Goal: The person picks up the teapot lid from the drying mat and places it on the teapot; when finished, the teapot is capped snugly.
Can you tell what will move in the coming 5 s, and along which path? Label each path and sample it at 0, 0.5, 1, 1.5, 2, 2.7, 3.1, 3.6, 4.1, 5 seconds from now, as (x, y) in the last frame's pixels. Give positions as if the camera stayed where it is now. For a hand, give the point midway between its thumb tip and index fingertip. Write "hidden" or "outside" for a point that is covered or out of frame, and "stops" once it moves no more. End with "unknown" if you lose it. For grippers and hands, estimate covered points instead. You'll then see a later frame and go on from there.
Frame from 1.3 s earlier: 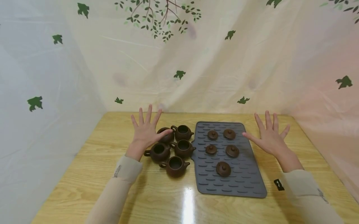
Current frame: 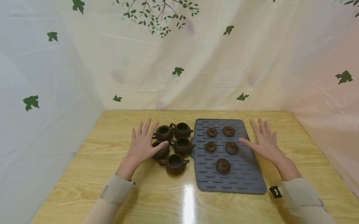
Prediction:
brown clay teapot lid: (223, 166) (223, 166) (223, 166) (223, 166) (223, 166) (223, 165) (222, 165) (217, 164) (210, 163) (195, 160)
left hand: (163, 132) (166, 139) (168, 147) (168, 155) (169, 161) stops
right hand: (246, 128) (241, 133) (237, 137) (230, 146) (224, 154) (224, 164) (223, 163) (217, 162) (210, 160) (195, 158)

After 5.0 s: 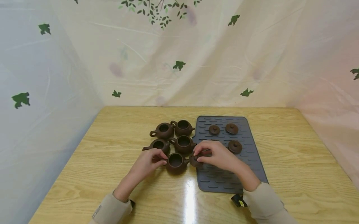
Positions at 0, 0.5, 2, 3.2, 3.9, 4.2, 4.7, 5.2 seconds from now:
brown clay teapot lid: (196, 159) (188, 156) (175, 159) stops
left hand: (167, 162) (167, 161) (166, 161) (166, 161) (161, 157) (158, 155) (154, 150) (152, 147)
right hand: (196, 157) (188, 154) (174, 157) (187, 153) (200, 148) (204, 147) (210, 145) (213, 142)

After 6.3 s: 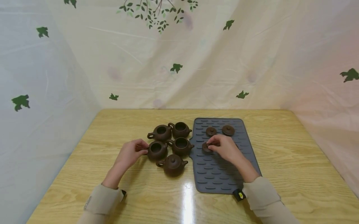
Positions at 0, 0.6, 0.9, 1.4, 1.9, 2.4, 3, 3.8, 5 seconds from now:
brown clay teapot lid: (208, 147) (198, 143) (193, 142) (183, 142) (173, 142) (165, 142) (157, 145) (155, 147) (155, 148)
right hand: (208, 145) (199, 142) (195, 141) (185, 140) (175, 141) (166, 142) (158, 143) (155, 145) (155, 146)

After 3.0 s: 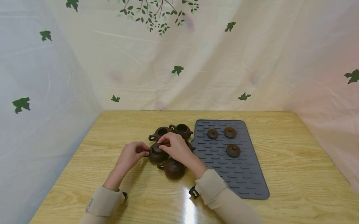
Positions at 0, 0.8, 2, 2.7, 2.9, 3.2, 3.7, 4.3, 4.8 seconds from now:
left hand: (149, 151) (149, 151) (149, 151) (151, 149) (151, 147) (152, 145) (153, 142) (155, 137) (156, 135)
right hand: (159, 145) (156, 147) (156, 148) (164, 141) (168, 139) (175, 136) (186, 133) (198, 130) (205, 129)

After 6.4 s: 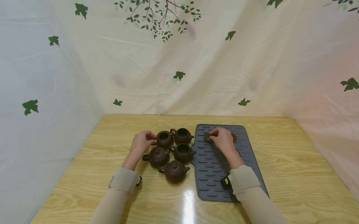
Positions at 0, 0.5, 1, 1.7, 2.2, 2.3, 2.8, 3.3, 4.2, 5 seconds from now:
brown clay teapot lid: (209, 137) (201, 133) (191, 129) (175, 130) (165, 133) (164, 134) (163, 136) (164, 136) (164, 133) (164, 133)
right hand: (211, 135) (201, 131) (192, 128) (176, 129) (166, 132) (165, 132) (164, 134) (165, 133) (177, 134) (193, 138)

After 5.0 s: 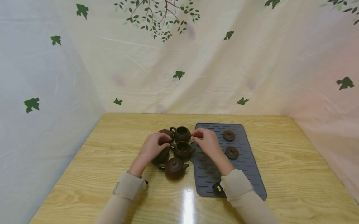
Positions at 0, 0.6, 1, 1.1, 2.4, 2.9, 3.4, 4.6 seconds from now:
brown clay teapot lid: (232, 152) (232, 152) (232, 152) (232, 152) (223, 149) (214, 147) (205, 143) (182, 144)
right hand: (192, 136) (213, 138) (227, 142) (229, 144) (225, 148) (216, 145) (206, 142) (183, 142)

